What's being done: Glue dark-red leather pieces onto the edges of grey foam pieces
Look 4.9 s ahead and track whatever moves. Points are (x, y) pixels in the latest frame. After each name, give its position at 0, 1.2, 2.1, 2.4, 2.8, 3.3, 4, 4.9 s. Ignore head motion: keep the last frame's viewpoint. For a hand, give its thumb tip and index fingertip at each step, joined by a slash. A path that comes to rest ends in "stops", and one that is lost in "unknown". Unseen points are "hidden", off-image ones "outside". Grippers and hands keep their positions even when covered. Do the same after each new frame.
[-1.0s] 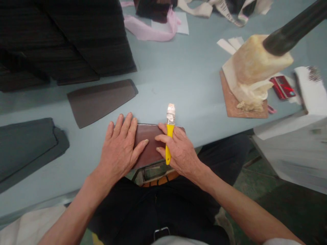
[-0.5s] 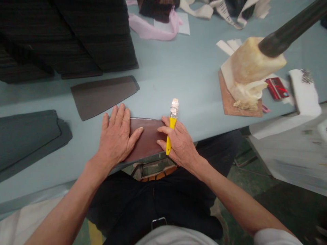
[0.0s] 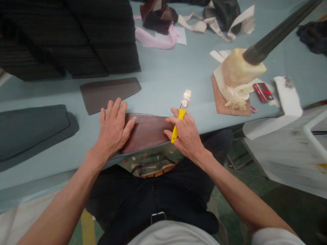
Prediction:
yellow-handled glue brush: (181, 116) (161, 120) (159, 120) (160, 119) (168, 117) (181, 127) (204, 120) (215, 120)
left hand: (134, 120)/(127, 104) (136, 117)/(134, 110) (143, 103)/(140, 91) (147, 131)/(149, 130) (155, 139)/(154, 122) (166, 143)/(155, 117) (161, 110)/(156, 93) (177, 137)/(180, 121)
right hand: (166, 131)/(166, 122) (151, 136)/(149, 131) (151, 135)/(149, 130) (154, 132)/(150, 128) (163, 129)/(155, 126) (169, 136)/(168, 137) (187, 129)/(188, 127) (201, 124)/(201, 122)

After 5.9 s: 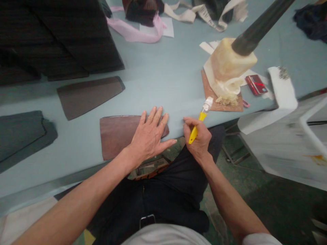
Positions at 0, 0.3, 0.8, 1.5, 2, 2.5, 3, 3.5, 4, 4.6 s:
dark-red leather piece with grey foam backing: (131, 135) (131, 135) (131, 135) (131, 135) (133, 137) (134, 138) (122, 117) (129, 121) (134, 138) (129, 137)
left hand: (175, 141)/(168, 115) (177, 138)/(165, 110) (149, 158)/(144, 133) (127, 154)/(127, 135) (128, 158)/(130, 144) (115, 158)/(123, 145) (108, 133)/(109, 125) (112, 137)/(115, 127) (121, 162)/(125, 146) (117, 159)/(119, 147)

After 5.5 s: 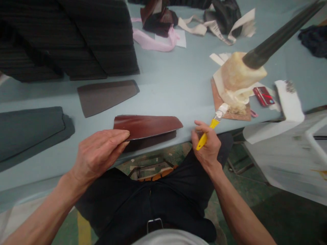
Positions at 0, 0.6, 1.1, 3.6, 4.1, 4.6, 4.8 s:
yellow-handled glue brush: (212, 127) (167, 128) (168, 130) (183, 102) stops
left hand: (125, 143)/(129, 136) (139, 148)/(143, 143) (108, 142)/(121, 139) unknown
right hand: (194, 131)/(196, 130) (157, 138)/(152, 138) (159, 138)/(152, 135) (172, 108)/(173, 104) (173, 107)/(173, 104) stops

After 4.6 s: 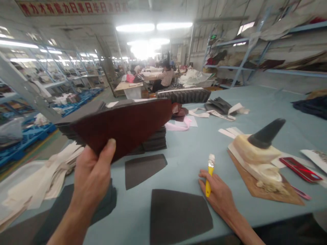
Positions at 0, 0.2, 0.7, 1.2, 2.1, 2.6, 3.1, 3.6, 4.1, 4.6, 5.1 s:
yellow-handled glue brush: (210, 175) (209, 175) (209, 176) (209, 175) (210, 173) (212, 175) (196, 201) (183, 197) (169, 189) (172, 189) (190, 192)
dark-red leather piece with grey foam backing: (123, 127) (142, 94) (152, 110) (152, 114) (151, 116) (151, 116) (151, 116) hidden hidden hidden hidden
left hand: (114, 141)/(115, 134) (132, 99)/(133, 96) (146, 118)/(150, 115) (143, 125)/(150, 120) (162, 194)/(163, 180) (167, 243)/(165, 215) (169, 243)/(166, 215) (168, 242)/(166, 216) (167, 238)/(166, 214) stops
right hand: (201, 180)/(200, 177) (202, 179)/(200, 178) (202, 179)/(200, 178) (202, 179)/(200, 178) (203, 181)/(200, 176) (204, 183)/(201, 177) (203, 191)/(191, 194) (179, 191)/(179, 194) (161, 190)/(163, 192) (161, 193)/(166, 194) (176, 195)/(183, 197)

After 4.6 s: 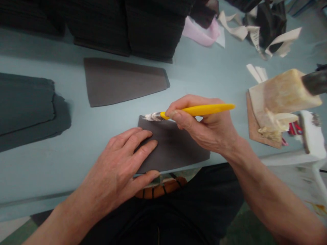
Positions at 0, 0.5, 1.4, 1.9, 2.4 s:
yellow-handled glue brush: (188, 112) (222, 121) (258, 135) (288, 144) (225, 201)
left hand: (154, 166)/(156, 144) (152, 166)/(155, 142) (146, 162)/(160, 138) (156, 169)/(158, 142) (136, 145)/(152, 137)
right hand: (165, 115)/(166, 121) (198, 123)/(194, 128) (242, 134)/(230, 138) (262, 143)/(249, 141) (204, 201)/(192, 193)

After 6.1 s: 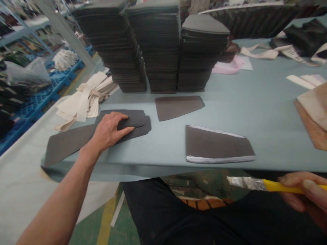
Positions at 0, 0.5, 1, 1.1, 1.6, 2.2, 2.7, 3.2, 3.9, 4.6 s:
yellow-handled glue brush: hidden (294, 187) (313, 182) (318, 181) (312, 139) outside outside outside outside outside
dark-red leather pieces with grey-green backs: (123, 120) (112, 108) (95, 84) (112, 101) (235, 196) (258, 210) (261, 205) (252, 194) (244, 198) (221, 164)
left hand: (133, 128)/(128, 120) (115, 109)/(114, 110) (81, 61)/(82, 80) (99, 75)/(101, 88) (215, 167)/(200, 169) (250, 183)/(242, 197) (220, 212)/(229, 200) (214, 197)/(213, 192) (232, 211)/(220, 194) (173, 172)/(148, 146)

